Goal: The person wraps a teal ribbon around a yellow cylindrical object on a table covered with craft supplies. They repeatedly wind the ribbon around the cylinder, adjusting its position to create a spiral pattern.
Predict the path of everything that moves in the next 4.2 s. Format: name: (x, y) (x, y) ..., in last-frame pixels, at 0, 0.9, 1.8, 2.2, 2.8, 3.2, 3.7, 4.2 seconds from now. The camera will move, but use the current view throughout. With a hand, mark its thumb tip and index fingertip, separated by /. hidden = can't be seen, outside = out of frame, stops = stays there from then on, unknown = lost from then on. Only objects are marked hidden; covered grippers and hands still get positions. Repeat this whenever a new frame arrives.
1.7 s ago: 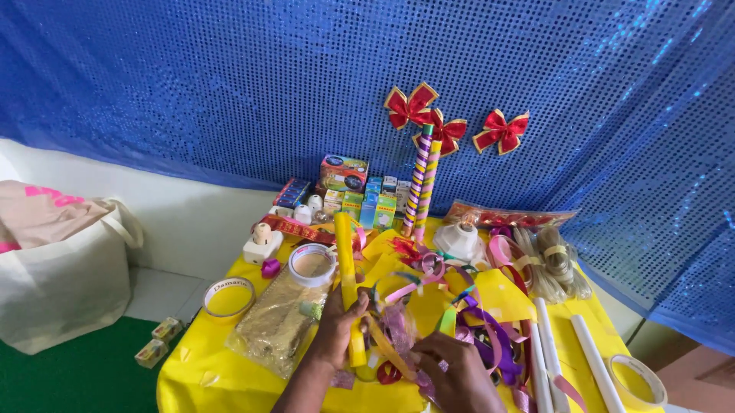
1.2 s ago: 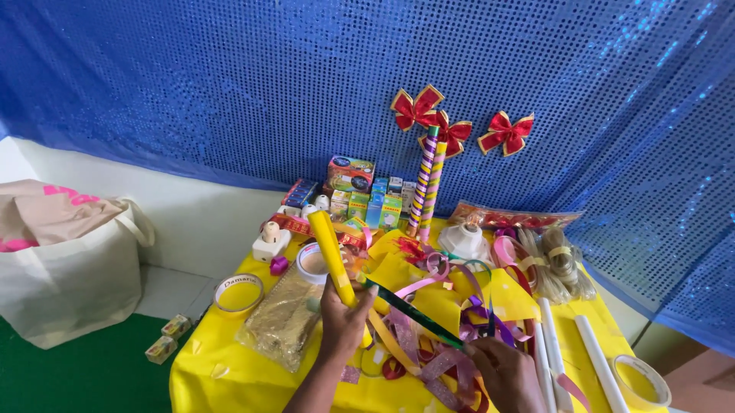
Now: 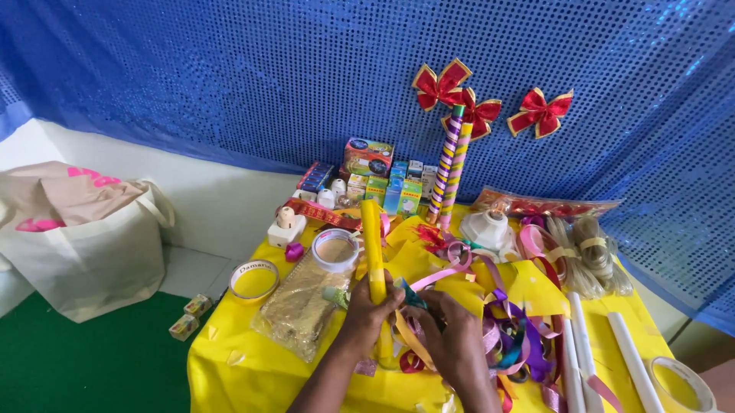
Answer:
yellow paper-covered tube: (377, 281) (402, 304) (445, 313) (446, 311) (420, 282) (421, 282) (429, 268) (415, 262)
teal ribbon: (413, 298) (452, 302) (533, 334) (531, 334) (485, 305) (481, 323) (482, 318) (531, 337)
left hand: (403, 292)/(393, 284) (409, 285)/(421, 284) (443, 307)/(459, 302) (446, 311)/(459, 307) (432, 297)/(429, 279) (429, 293)/(424, 270) (401, 267)/(424, 261) (418, 290)/(414, 272)
right hand: (410, 309)/(419, 297) (452, 319)/(453, 308) (460, 315)/(456, 321) (462, 316)/(463, 329) (470, 326)/(476, 309) (459, 325)/(472, 301) (460, 330)/(469, 308) (462, 334)/(458, 333)

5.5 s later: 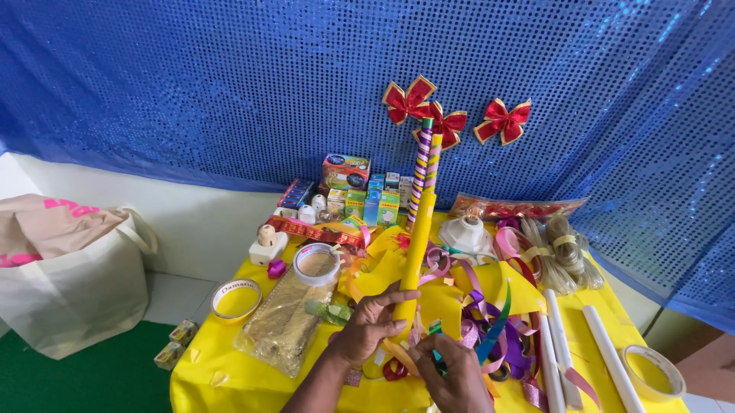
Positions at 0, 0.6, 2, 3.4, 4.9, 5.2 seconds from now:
left hand: (406, 326)/(419, 298) (408, 326)/(414, 306) (405, 321)/(407, 302) (408, 326)/(405, 299) (405, 317)/(402, 295) (404, 320)/(404, 302)
right hand: (408, 349)/(416, 357) (410, 350)/(419, 361) (412, 342)/(414, 356) (414, 335)/(416, 340) (413, 330)/(413, 340) (416, 333)/(419, 350)

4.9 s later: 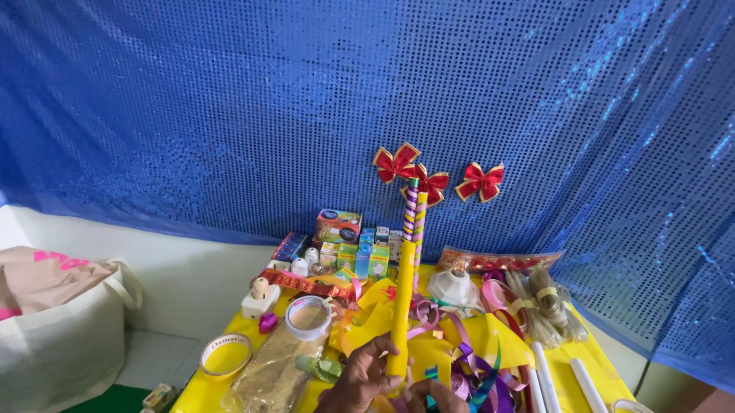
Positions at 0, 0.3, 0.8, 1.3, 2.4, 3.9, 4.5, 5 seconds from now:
yellow paper-covered tube: (402, 310) (399, 314) (407, 318) (405, 317) (392, 317) (403, 324) (411, 341) (393, 324)
teal ribbon: (483, 387) (483, 386) (487, 396) (486, 393) (483, 394) (488, 382) (513, 364) (496, 379)
left hand: (398, 377)/(395, 354) (397, 380)/(397, 360) (399, 388)/(401, 362) (401, 388)/(399, 358) (394, 377)/(387, 360) (386, 391)/(374, 370) (386, 391)/(374, 379) (388, 377)/(382, 360)
right hand: (406, 391)/(406, 401) (409, 394)/(412, 412) (404, 398)/outside (406, 394)/(409, 409) (407, 397)/(406, 411) (432, 386)/(423, 387) (486, 369)/(478, 376) (429, 385)/(424, 398)

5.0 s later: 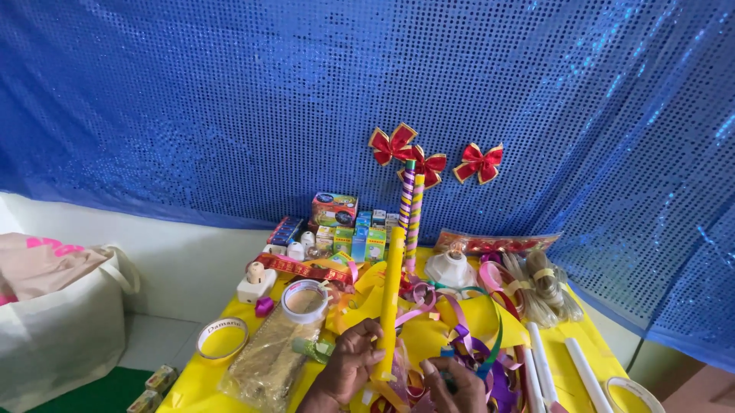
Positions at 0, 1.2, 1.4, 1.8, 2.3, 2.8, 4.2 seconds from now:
teal ribbon: (491, 356) (478, 366) stops
left hand: (385, 355)/(379, 338) (394, 364)/(382, 349) (393, 365)/(379, 348) (394, 364)/(378, 348) (395, 365)/(384, 350) (395, 364)/(398, 325) (402, 363)/(397, 318)
right hand: (425, 362)/(420, 374) (392, 378)/(398, 390) (392, 378)/(400, 387) (392, 379)/(401, 384) (390, 378)/(397, 382) (389, 381)/(400, 382) (400, 378)/(404, 386)

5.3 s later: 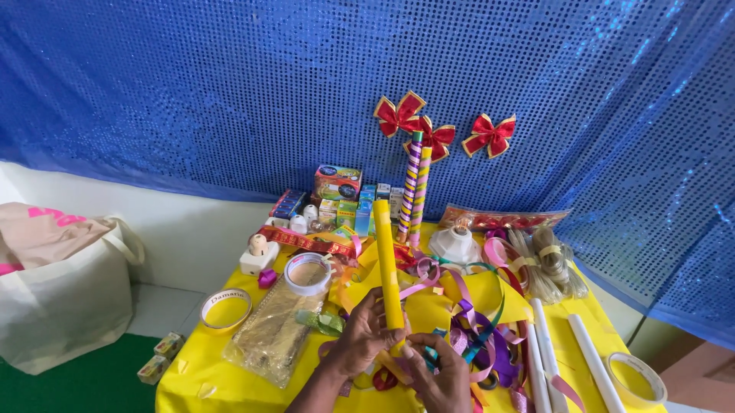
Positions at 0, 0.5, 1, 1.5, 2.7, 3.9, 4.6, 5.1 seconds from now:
teal ribbon: (481, 337) (483, 337) (483, 335) (481, 331) (477, 332) (479, 330) (472, 340) (459, 359)
left hand: (406, 331)/(400, 297) (408, 331)/(403, 296) (404, 328)/(392, 300) (391, 315)/(388, 305) (397, 330)/(391, 317) (405, 338)/(393, 324) (403, 327)/(391, 317) (403, 328)/(391, 319)
right hand: (404, 346)/(406, 343) (404, 346)/(406, 355) (424, 340)/(418, 330) (433, 341)/(423, 339) (422, 354)/(415, 360) (411, 352)/(414, 357) (389, 391)/(397, 387) outside/(378, 407)

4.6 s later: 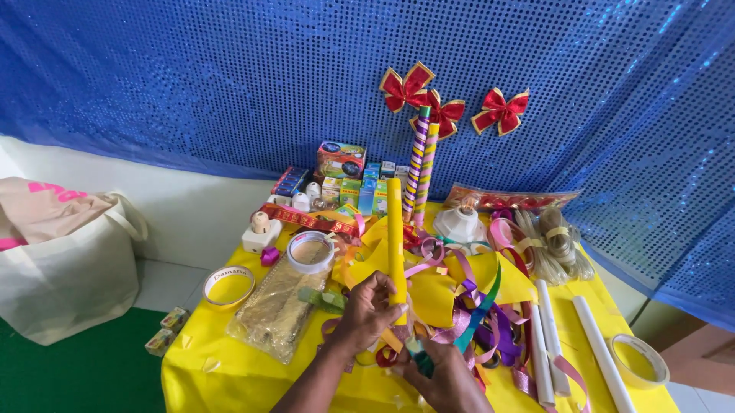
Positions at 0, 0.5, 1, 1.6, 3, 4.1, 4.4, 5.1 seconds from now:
teal ribbon: (475, 320) (461, 338) (463, 338) (473, 332) (475, 320) (483, 309) stops
left hand: (406, 307)/(394, 297) (406, 307)/(394, 298) (405, 307)/(394, 297) (401, 304)/(391, 295) (394, 302)/(384, 291) (400, 311)/(400, 299) (401, 313)/(403, 300) (404, 315)/(408, 303)
right hand: (391, 368)/(399, 364) (374, 395)/(380, 384) (370, 395)/(382, 386) (366, 382)/(387, 367) (386, 357)/(390, 354) (417, 336)/(417, 339) (423, 333)/(420, 339) (429, 329)/(427, 331)

